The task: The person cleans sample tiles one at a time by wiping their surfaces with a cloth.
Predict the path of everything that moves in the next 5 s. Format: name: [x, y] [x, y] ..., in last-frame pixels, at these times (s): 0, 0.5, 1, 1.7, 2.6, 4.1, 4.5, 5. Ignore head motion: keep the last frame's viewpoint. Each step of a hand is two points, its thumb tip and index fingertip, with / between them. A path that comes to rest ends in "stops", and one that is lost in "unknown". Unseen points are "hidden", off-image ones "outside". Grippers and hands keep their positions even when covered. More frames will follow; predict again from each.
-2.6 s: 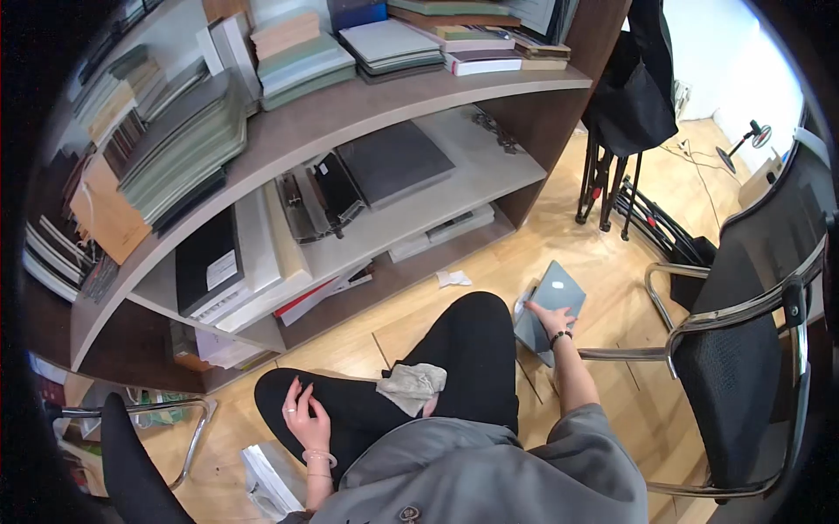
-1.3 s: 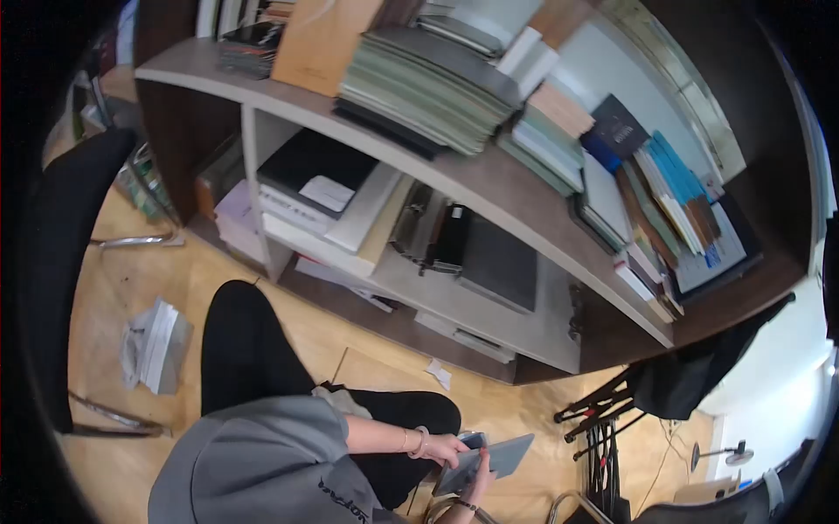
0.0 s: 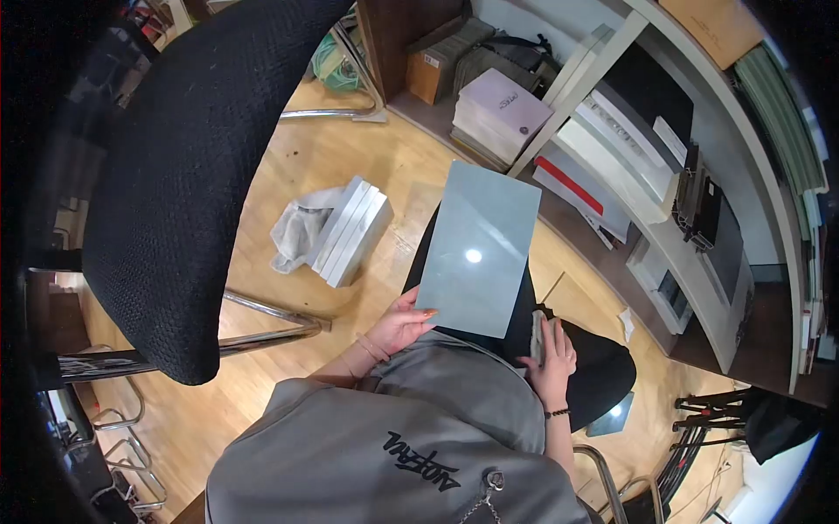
beige wiping cloth: [539, 338] [494, 219] [455, 282] [440, 284] [470, 304] [481, 185] [468, 220] [472, 288]
left hand: [427, 313]/[437, 282] [423, 298]/[435, 282] [409, 301]/[427, 283] [397, 287]/[432, 279] [423, 295]/[434, 284] [428, 293]/[436, 282] stops
right hand: [545, 347]/[554, 321] [525, 230]/[520, 194] [445, 307]/[429, 280] [458, 303]/[435, 281] [475, 319]/[458, 302] [476, 190]/[470, 163] [476, 242]/[462, 216] [482, 309]/[463, 287]

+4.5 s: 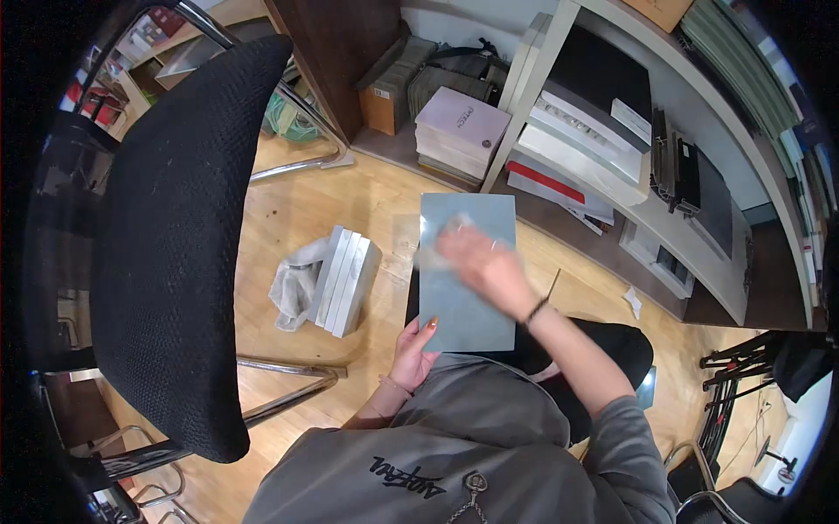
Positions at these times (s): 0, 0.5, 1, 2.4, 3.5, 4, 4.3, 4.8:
beige wiping cloth: [452, 245] [470, 310] [485, 289] [481, 299] [432, 299] [455, 256] [466, 257] [479, 316]
right hand: [462, 268]/[443, 248] [483, 332]/[459, 317] [493, 312]/[473, 295] [488, 295]/[480, 275] [440, 306]/[411, 287] [470, 278]/[439, 252] [490, 274]/[461, 248] [487, 324]/[471, 295]

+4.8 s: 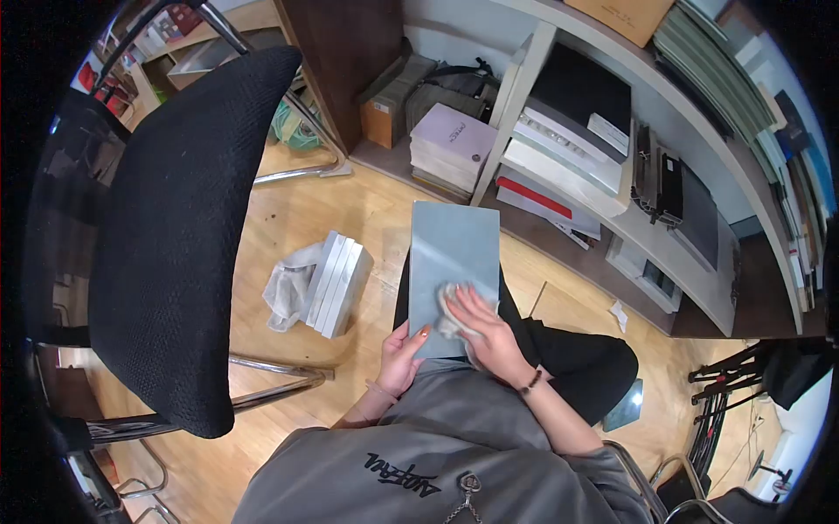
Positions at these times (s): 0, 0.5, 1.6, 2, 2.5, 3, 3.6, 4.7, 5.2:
large blue-gray rectangular tile: [454, 278] [470, 283] [444, 292] [442, 293] [440, 294] [435, 297] [442, 296] stops
beige wiping cloth: [461, 318] [490, 318] [549, 323] [488, 278] [488, 240] [450, 252] [466, 259] [455, 324] [450, 340]
left hand: [424, 331]/[428, 315] [440, 333]/[450, 305] [369, 317]/[387, 306] unknown
right hand: [470, 326]/[455, 297] [517, 293]/[495, 281] [540, 306]/[547, 293] [485, 302]/[467, 265] [488, 259]/[468, 228] [443, 273]/[418, 243] [474, 276]/[439, 256] [474, 349]/[437, 353] [466, 365]/[436, 372]

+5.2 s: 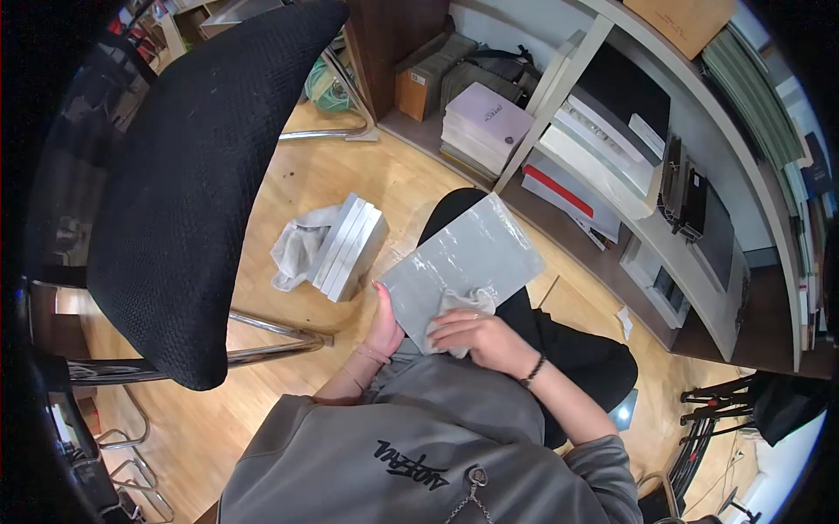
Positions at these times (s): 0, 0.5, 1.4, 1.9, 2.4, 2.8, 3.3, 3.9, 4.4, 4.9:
large blue-gray rectangular tile: [460, 272] [458, 272] [464, 273] [510, 278] [663, 374] [712, 301] [709, 278] [711, 269] [716, 256] [715, 254]
beige wiping cloth: [460, 318] [508, 271] [464, 288] [544, 354] [549, 353] stops
left hand: [375, 278]/[413, 271] [376, 280]/[411, 272] [385, 285]/[413, 273] [472, 311]/[467, 295] [638, 420]/[665, 416] [699, 348]/[716, 342] [710, 320]/[724, 309] [708, 308]/[722, 295] [705, 276]/[716, 261] [707, 260]/[716, 249]
right hand: [475, 345]/[444, 348] [514, 300]/[490, 273] [478, 318]/[455, 296] [580, 353]/[589, 337] [674, 405]/[681, 383] [722, 335]/[728, 317] [728, 305]/[729, 297] [706, 324]/[720, 308] [715, 298]/[725, 285] [713, 284]/[725, 272]

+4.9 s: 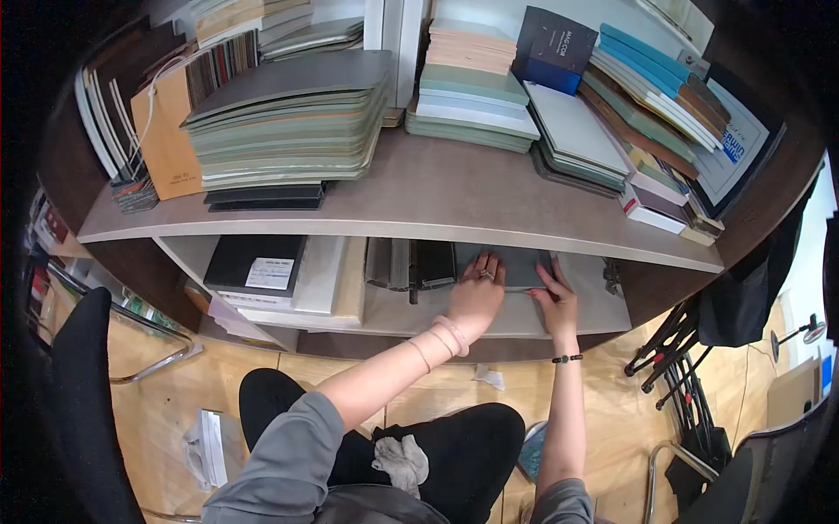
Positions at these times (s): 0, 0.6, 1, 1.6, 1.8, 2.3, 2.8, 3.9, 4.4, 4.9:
large blue-gray rectangular tile: [505, 265] [499, 258] [500, 259] [498, 259] [499, 264] [499, 266] [498, 266] [500, 262] [503, 243] [503, 243]
left hand: [492, 285]/[497, 263] [480, 330]/[457, 298] [483, 325]/[455, 301] [485, 324]/[462, 305] [482, 330]/[461, 313] [467, 302]/[448, 305] [460, 294]/[446, 306] [470, 311]/[454, 309] [208, 429]/[190, 414] [214, 449]/[200, 437]
right hand: [532, 292]/[538, 267] [522, 294]/[568, 256] [530, 292]/[575, 258] [532, 294]/[550, 265] [535, 302]/[550, 271] [523, 305]/[543, 272] [522, 304]/[542, 272] [535, 297]/[557, 268] outside outside

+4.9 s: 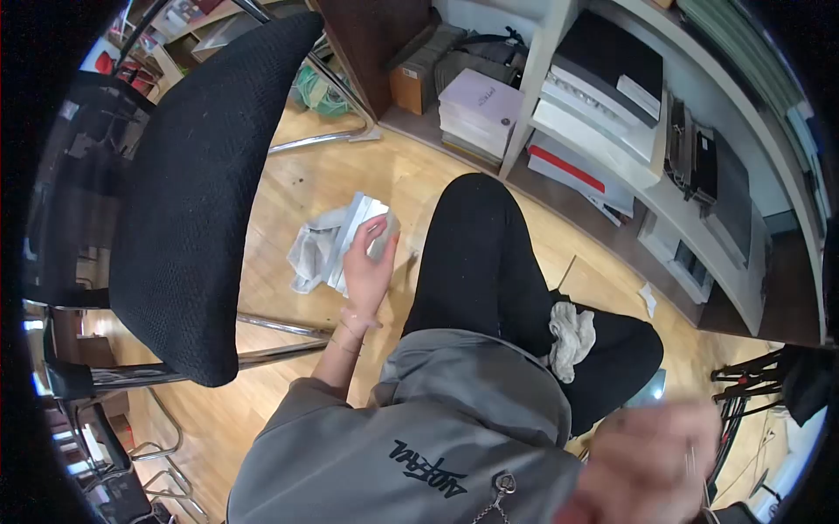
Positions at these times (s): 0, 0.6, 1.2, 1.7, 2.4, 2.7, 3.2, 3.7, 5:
beige wiping cloth: [570, 338] [570, 338] [570, 338] [570, 338] [570, 338] [570, 338] [570, 338] [570, 338] [448, 277]
small dark green marbled tile: [650, 389] [650, 389] [650, 389] [650, 389] [657, 389] [657, 392] [686, 381] [509, 261] [459, 246]
left hand: [395, 239]/[384, 219] [376, 239]/[367, 224] [412, 247]/[402, 214] unknown
right hand: [510, 469]/[586, 469] [504, 270]/[508, 283] [550, 233]/[560, 248] [633, 419]/[634, 426] [640, 374]/[657, 412] [643, 382]/[663, 413] [670, 391]/[687, 382] [490, 302]/[565, 230] [436, 296]/[430, 254]

